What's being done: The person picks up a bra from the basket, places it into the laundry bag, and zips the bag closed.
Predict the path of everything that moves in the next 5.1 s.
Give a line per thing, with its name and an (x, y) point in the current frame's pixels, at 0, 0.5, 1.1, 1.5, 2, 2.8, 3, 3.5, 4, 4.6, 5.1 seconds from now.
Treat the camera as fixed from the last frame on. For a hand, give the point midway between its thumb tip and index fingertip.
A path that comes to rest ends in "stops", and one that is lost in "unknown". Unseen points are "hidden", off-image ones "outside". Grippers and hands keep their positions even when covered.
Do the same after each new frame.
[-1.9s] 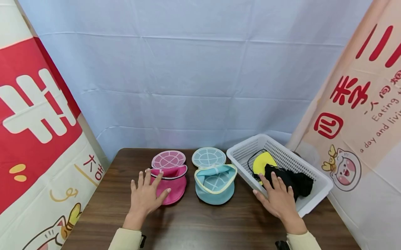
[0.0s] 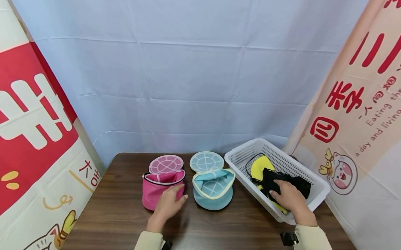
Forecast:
black bra: (284, 179) (284, 179) (281, 193) (280, 191) (282, 189) (281, 189) (281, 189) (280, 190) (279, 189) (281, 190) (282, 191)
left hand: (190, 191) (196, 190) (198, 185) (199, 184) (199, 182) (201, 180) (201, 181) stops
right hand: (277, 187) (280, 182) (281, 178) (280, 176) (278, 174) (280, 176) (280, 177) (282, 178) (280, 179) (282, 180) (285, 178)

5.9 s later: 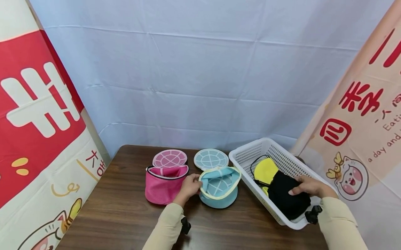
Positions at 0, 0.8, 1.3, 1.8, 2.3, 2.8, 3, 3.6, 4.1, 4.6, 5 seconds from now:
black bra: (288, 195) (290, 194) (294, 188) (294, 182) (291, 177) (283, 171) (279, 170) (261, 166) (251, 166) (240, 168) (233, 171)
right hand: (295, 187) (298, 189) (306, 183) (308, 181) (306, 177) (300, 174) (295, 173) (275, 168) (264, 169) (252, 168) (245, 172)

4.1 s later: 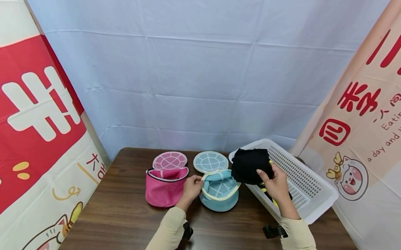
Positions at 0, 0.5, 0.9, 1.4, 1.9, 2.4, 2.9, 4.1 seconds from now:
black bra: (251, 167) (240, 169) (233, 172) (228, 177) (224, 181) (223, 183) (221, 184) (220, 187)
right hand: (264, 170) (252, 169) (245, 173) (240, 179) (235, 183) (230, 189) (227, 190) (219, 188)

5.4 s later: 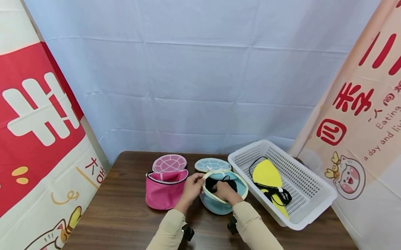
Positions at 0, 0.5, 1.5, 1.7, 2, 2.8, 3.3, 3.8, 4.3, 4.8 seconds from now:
black bra: (221, 186) (219, 187) (214, 192) stops
left hand: (210, 177) (208, 179) (202, 181) (202, 181) (202, 181) (200, 181) stops
right hand: (215, 193) (217, 191) (224, 174) (224, 172) (227, 170) (226, 167) (226, 175) (226, 173) (228, 168) (229, 164)

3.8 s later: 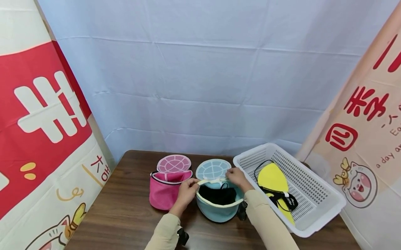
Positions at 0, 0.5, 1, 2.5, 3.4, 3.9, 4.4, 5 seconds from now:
right hand: (230, 175) (232, 170) (234, 166) (245, 162) (244, 163) (244, 165) (247, 167) (248, 170)

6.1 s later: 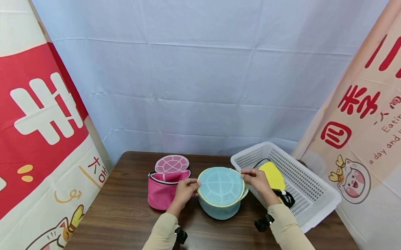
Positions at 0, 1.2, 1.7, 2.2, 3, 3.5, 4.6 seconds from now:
left hand: (204, 181) (202, 183) (202, 182) (203, 183) (202, 183) (200, 183) (216, 169)
right hand: (246, 172) (237, 175) stops

